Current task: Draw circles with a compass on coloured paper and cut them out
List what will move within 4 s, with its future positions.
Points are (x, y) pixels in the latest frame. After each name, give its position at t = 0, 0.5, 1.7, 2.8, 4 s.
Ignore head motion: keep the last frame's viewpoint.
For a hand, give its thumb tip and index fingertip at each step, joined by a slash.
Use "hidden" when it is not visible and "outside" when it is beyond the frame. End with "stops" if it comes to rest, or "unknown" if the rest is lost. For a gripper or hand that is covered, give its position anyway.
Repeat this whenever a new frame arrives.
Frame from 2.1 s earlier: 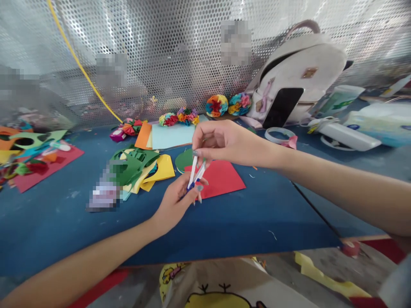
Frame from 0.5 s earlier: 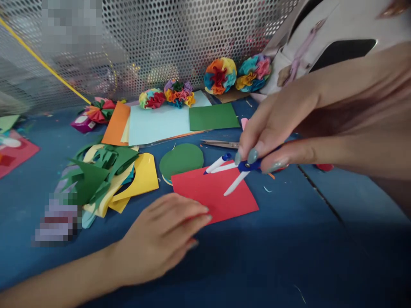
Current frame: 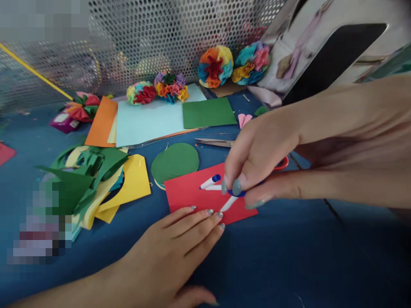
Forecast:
white and blue drawing compass: (223, 192) (244, 177) (267, 244) hidden hidden
red paper sheet: (209, 197) (209, 197) (209, 197) (213, 218) (214, 218)
left hand: (221, 304)/(225, 231) (238, 281)/(245, 217) (201, 250)/(221, 231) (193, 267)/(208, 232) (178, 294)/(201, 272)

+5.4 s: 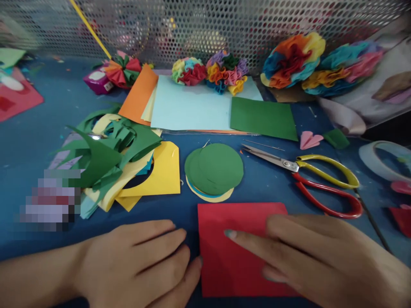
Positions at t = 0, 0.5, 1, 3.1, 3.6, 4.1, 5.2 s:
white and blue drawing compass: hidden hidden (309, 226) (309, 226) (309, 226) (309, 226) (320, 262)
left hand: (185, 283)/(204, 262) (189, 270)/(200, 243) (192, 262)/(197, 245) outside outside outside/(227, 300) outside/(224, 302)

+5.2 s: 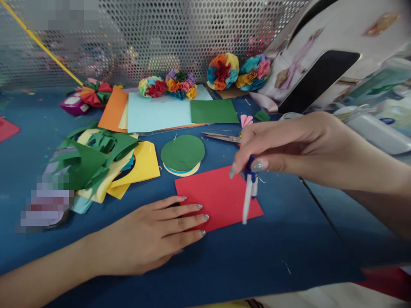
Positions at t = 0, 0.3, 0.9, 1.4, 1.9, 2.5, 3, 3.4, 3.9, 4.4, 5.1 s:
white and blue drawing compass: (249, 187) (225, 187) (226, 185) (221, 184) (215, 177) (215, 175) (233, 183) (238, 188) (224, 213) (204, 209) (211, 176)
left hand: (180, 245)/(202, 237) (180, 246)/(202, 235) (175, 243)/(202, 237) (177, 241)/(202, 237) (179, 241)/(202, 236) (177, 241)/(202, 236) (179, 242)/(202, 237) (183, 242)/(202, 237) (178, 240)/(203, 235) (177, 239)/(202, 233) (176, 236)/(202, 234)
right hand: (244, 164)/(235, 173) (224, 169)/(214, 179) (224, 166)/(217, 176) (228, 167)/(219, 178) (231, 162)/(217, 174) (224, 161)/(215, 170) (237, 163)/(234, 169) (231, 170)/(238, 174) (221, 213)/(217, 210) (193, 198)/(199, 202) (204, 173)/(231, 173)

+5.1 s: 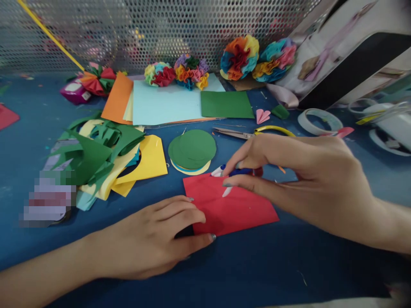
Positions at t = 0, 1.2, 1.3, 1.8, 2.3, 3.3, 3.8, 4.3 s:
white and blue drawing compass: (224, 177) (211, 194) (210, 189) (219, 182) (229, 174) (248, 183) (255, 196) (235, 209)
left hand: (184, 240)/(212, 239) (186, 244)/(211, 240) (185, 243)/(211, 240) (181, 240)/(211, 240) (186, 237)/(211, 239) (186, 236)/(212, 239) (179, 234)/(212, 238) (183, 228)/(218, 227)
right hand: (224, 178)/(260, 181) (216, 199)/(234, 199) (214, 191)/(223, 190) (225, 182)/(236, 180) (236, 161)/(251, 174) (257, 167)/(280, 170) (264, 169)/(289, 186) (230, 196)/(261, 195)

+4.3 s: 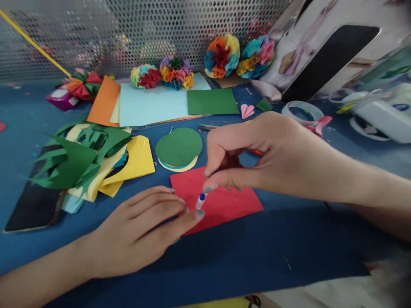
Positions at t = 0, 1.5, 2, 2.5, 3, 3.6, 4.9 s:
white and blue drawing compass: (203, 197) (206, 195) (217, 214) (235, 207) (240, 203) (231, 187) (242, 201)
left hand: (167, 223)/(198, 218) (168, 207)/(193, 189) (165, 207)/(187, 218) (166, 207)/(189, 219) stops
right hand: (199, 185)/(227, 182) (199, 179)/(223, 181) (224, 217)/(245, 221) (250, 207)/(260, 206) (247, 200)/(254, 200) (240, 181)/(238, 187) (250, 197)/(256, 196)

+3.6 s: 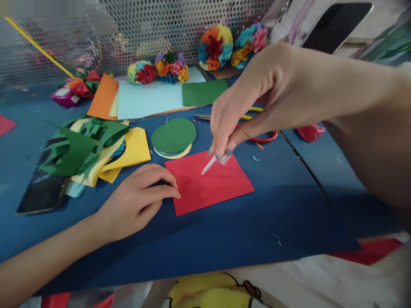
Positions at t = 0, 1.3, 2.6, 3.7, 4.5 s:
white and blue drawing compass: (213, 160) (223, 172) (225, 166) hidden (222, 86)
red paper sheet: (207, 181) (207, 181) (207, 181) (209, 177) (215, 169)
left hand: (159, 187)/(180, 199) (158, 188)/(180, 199) (161, 190)/(184, 200) (206, 208)/(213, 192) (181, 192)/(197, 188)
right hand: (219, 152)/(216, 156) (227, 164)/(232, 161) (216, 171)/(216, 165) (203, 112)/(193, 114) (211, 152)/(210, 158)

